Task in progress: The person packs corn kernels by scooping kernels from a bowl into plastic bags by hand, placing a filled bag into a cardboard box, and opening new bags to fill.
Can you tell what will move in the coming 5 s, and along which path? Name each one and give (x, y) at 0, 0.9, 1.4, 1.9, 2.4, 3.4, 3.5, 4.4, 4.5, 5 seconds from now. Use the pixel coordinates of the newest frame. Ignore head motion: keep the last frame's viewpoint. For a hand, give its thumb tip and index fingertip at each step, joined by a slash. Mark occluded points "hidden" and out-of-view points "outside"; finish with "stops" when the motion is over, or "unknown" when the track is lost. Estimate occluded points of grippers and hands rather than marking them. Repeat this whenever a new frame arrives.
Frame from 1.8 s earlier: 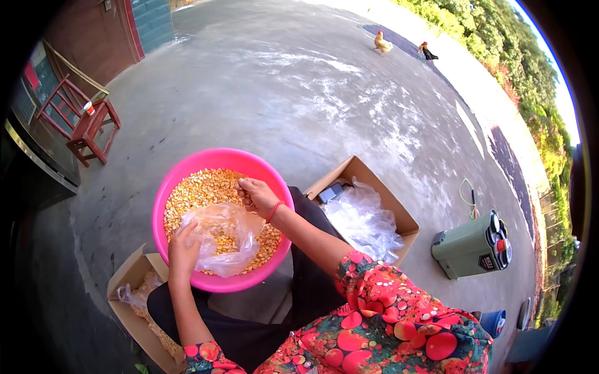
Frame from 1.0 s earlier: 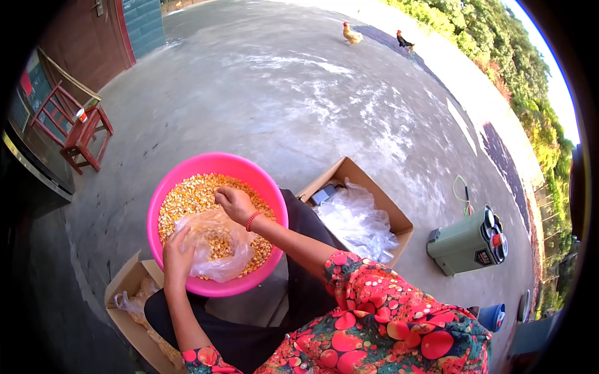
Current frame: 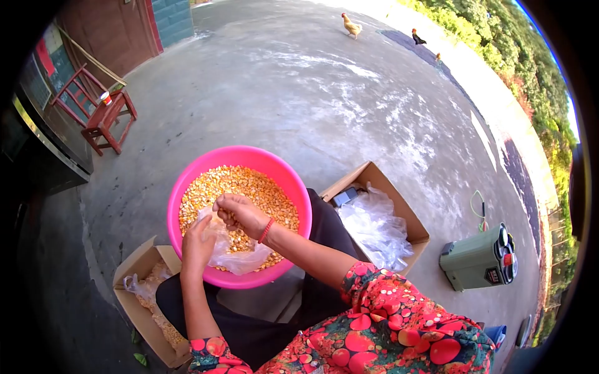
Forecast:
left hand: (213, 235)/(209, 216) (210, 235)/(207, 218) (207, 233)/(208, 217) (209, 232)/(207, 216) (208, 232)/(207, 216) (209, 233)/(206, 217) (209, 234)/(207, 217) (208, 241)/(202, 216) (209, 241)/(203, 216) (198, 237)/(197, 218)
right hand: (220, 201)/(218, 211) (257, 224)/(262, 223) (251, 181)/(246, 189) (242, 196)/(239, 193) (262, 218)/(264, 217) (226, 207)/(224, 219) (239, 191)/(236, 203) (262, 189)/(258, 194) (253, 188)/(249, 194) (240, 211)/(233, 198)

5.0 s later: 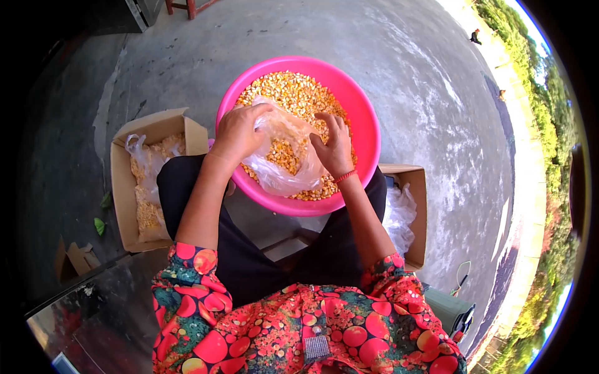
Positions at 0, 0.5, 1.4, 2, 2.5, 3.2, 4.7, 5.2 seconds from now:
left hand: (257, 129)/(269, 109) (259, 132)/(271, 128) (265, 134)/(272, 122) stops
right hand: (317, 131)/(320, 114) (320, 130)/(314, 129) (338, 127)/(330, 132) (307, 116)/(297, 121) (319, 147)/(317, 137) (356, 102)/(350, 105) (350, 116)/(345, 120) (293, 132)/(287, 134)

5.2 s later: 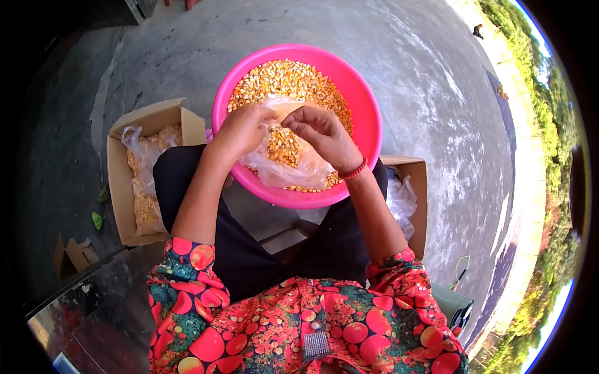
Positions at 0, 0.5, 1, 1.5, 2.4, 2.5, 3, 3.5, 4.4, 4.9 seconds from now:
right hand: (294, 123)/(288, 125) (324, 137)/(320, 128) (331, 121)/(324, 120) (353, 83)/(344, 88) (321, 134)/(314, 131) (317, 143)/(314, 135) (359, 102)/(352, 105) (320, 113)/(323, 101) (314, 149)/(312, 136) (344, 117)/(331, 118)

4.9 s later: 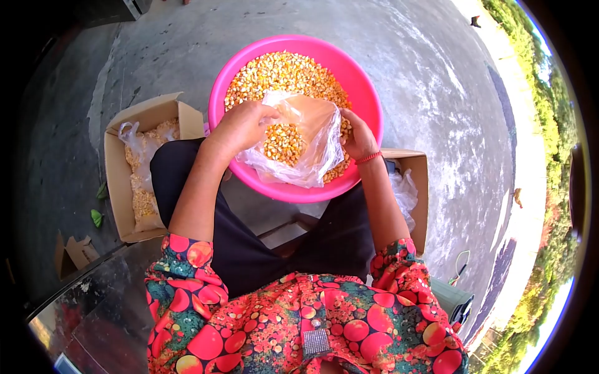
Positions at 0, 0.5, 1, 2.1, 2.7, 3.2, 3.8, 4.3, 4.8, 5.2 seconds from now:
right hand: (344, 109)/(331, 111) (325, 91)/(314, 97) (338, 107)/(334, 103) (362, 80)/(351, 87) (350, 104)/(344, 105) (313, 142)/(311, 137) (363, 96)/(354, 96) (336, 99)/(321, 105) (316, 135)/(312, 129) (341, 115)/(330, 115)

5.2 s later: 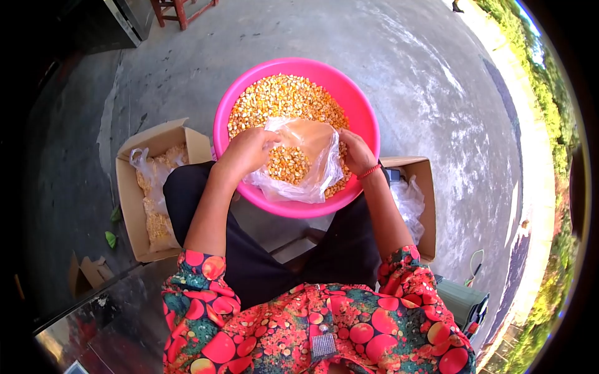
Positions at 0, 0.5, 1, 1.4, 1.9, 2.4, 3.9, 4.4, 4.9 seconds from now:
clear plastic bag with corn kernels: (297, 161) (296, 160) (297, 160) (296, 161) (297, 161) (296, 163) (285, 164) (290, 161) (267, 163)
left hand: (271, 146)/(277, 139) (272, 146)/(279, 140) (271, 147)/(278, 139) (273, 147)/(277, 140) (269, 150)/(279, 144) (270, 152)/(282, 144) (282, 151)/(286, 143) (282, 149)/(287, 140) (257, 147)/(259, 141)
right hand: (337, 131)/(327, 132) (342, 108)/(328, 109) (342, 112)/(334, 115) (311, 152)/(309, 146) (332, 138)/(321, 140) (352, 110)/(336, 105) (309, 147)/(308, 147) (322, 123)/(316, 124) (271, 154)/(270, 151)

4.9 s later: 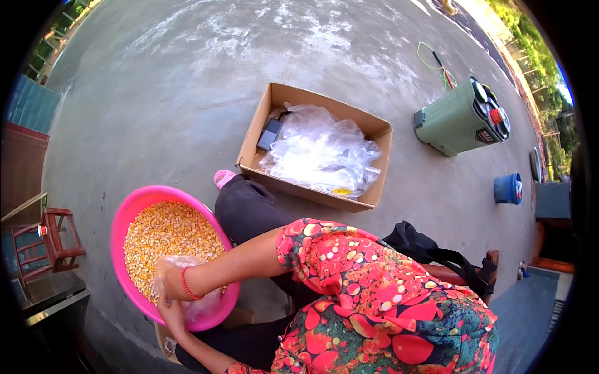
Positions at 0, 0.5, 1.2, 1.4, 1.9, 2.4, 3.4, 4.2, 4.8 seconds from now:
clear plastic bag with corn kernels: (192, 288) (182, 291) (178, 290) (180, 291) (184, 285) (181, 285) (178, 292) (180, 288) (183, 286)
left hand: (176, 294)/(173, 287) (150, 283)/(144, 271) (146, 298)/(134, 282) (144, 292)/(137, 277) (153, 286)/(150, 282) (145, 283)/(153, 281) (141, 282)/(149, 282) (140, 278)/(147, 276) (144, 279)/(147, 276)
right hand: (180, 296)/(178, 293) (151, 267)/(146, 261) (161, 266)/(158, 265) (158, 265)/(155, 263) (142, 265)/(144, 261) (140, 262)/(145, 257) (184, 251)/(186, 247) (162, 293)/(163, 294) (182, 252)/(183, 248)

